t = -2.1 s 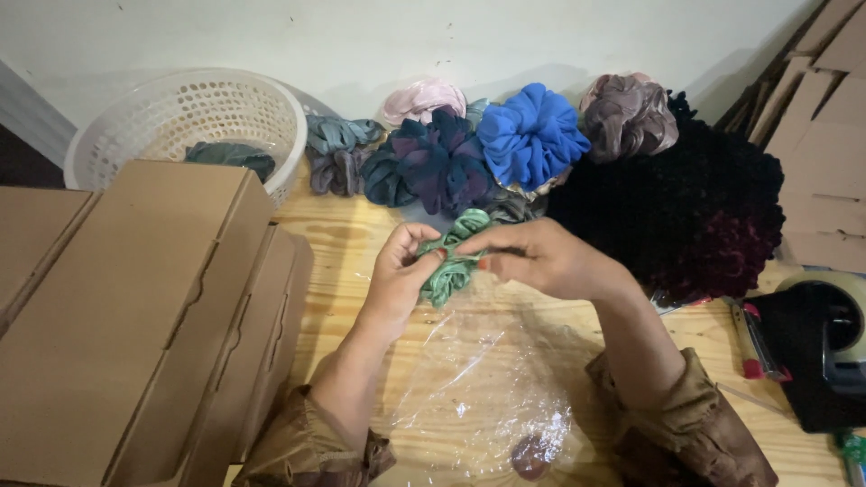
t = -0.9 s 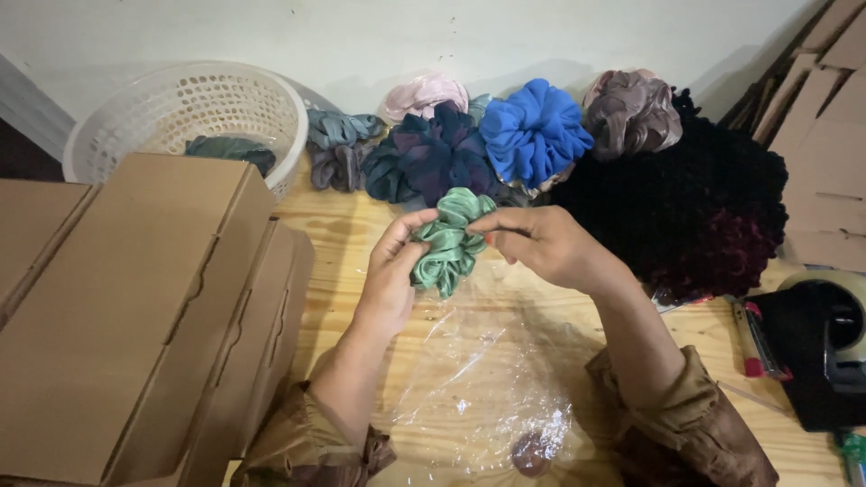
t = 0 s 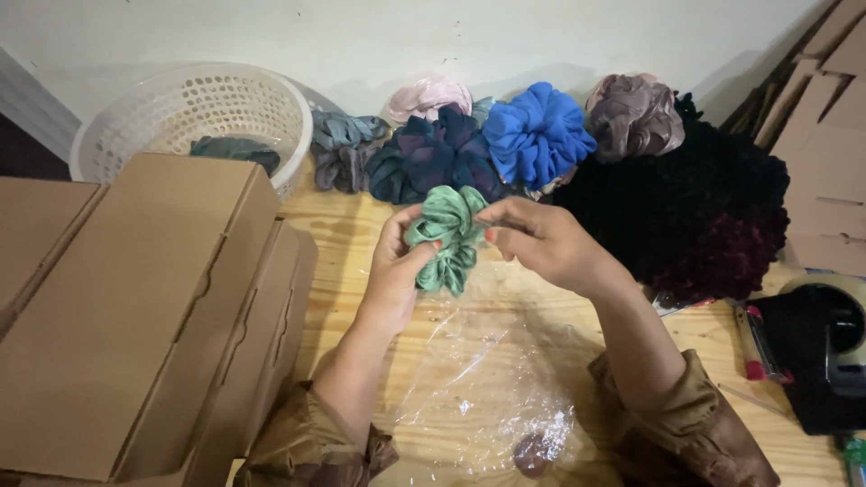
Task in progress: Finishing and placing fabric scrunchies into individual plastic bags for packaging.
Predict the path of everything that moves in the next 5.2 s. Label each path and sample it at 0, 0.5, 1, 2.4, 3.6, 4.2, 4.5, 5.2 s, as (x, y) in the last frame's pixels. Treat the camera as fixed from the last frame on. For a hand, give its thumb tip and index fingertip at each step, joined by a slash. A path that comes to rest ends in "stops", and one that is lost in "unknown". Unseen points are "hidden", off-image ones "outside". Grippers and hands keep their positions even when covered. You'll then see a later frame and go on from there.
light green satin scrunchie: (447, 239) (448, 243) (449, 252) (448, 250) (451, 267) (437, 256) (439, 255) (452, 248)
left hand: (443, 244)/(425, 208) (440, 255)/(435, 214) (436, 258)/(441, 237) (430, 231)/(427, 233) (451, 249)/(444, 229) (418, 229)/(420, 211) (431, 240)/(427, 222) (459, 262)/(442, 244)
right hand: (493, 234)/(475, 219) (493, 243)/(466, 228) (503, 232)/(475, 218) (498, 241)/(465, 222) (493, 249)/(461, 238) (482, 271)/(454, 255) (485, 259)/(455, 254) (494, 256)/(461, 239)

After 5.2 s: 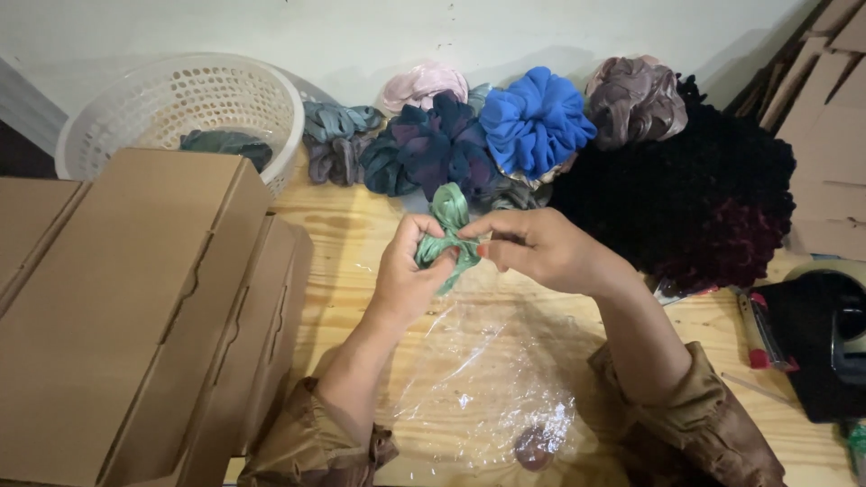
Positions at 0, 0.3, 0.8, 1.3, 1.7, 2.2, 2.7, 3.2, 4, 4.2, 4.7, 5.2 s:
left hand: (456, 255)/(439, 237) (456, 255)/(441, 228) (444, 239)/(440, 209) (438, 250)/(442, 226) (435, 250)/(441, 225) (439, 233)/(429, 228) (435, 236)/(427, 222) (429, 223)/(428, 226) (431, 238)/(430, 229) (443, 245)/(445, 243) (441, 240)/(431, 239) (447, 243)/(420, 189)
right hand: (491, 248)/(457, 231) (497, 240)/(463, 230) (490, 242)/(457, 222) (484, 236)/(456, 222) (484, 240)/(456, 224) (501, 228)/(469, 207) (485, 242)/(454, 219) (488, 246)/(449, 227) (495, 229)/(467, 212) (495, 233)/(465, 216) (495, 230)/(467, 217) (497, 229)/(465, 208)

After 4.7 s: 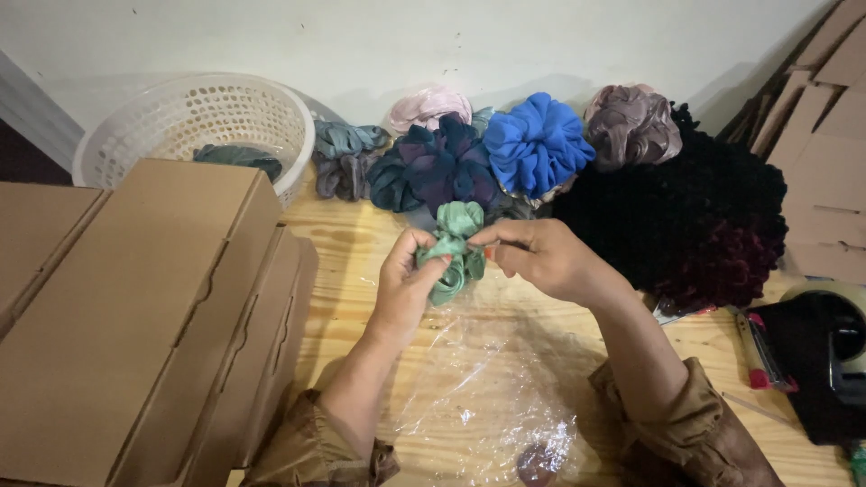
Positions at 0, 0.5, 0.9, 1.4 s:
left hand: (445, 256)/(434, 255) (450, 259)/(425, 206) (456, 257)/(445, 216) (441, 273)/(445, 259)

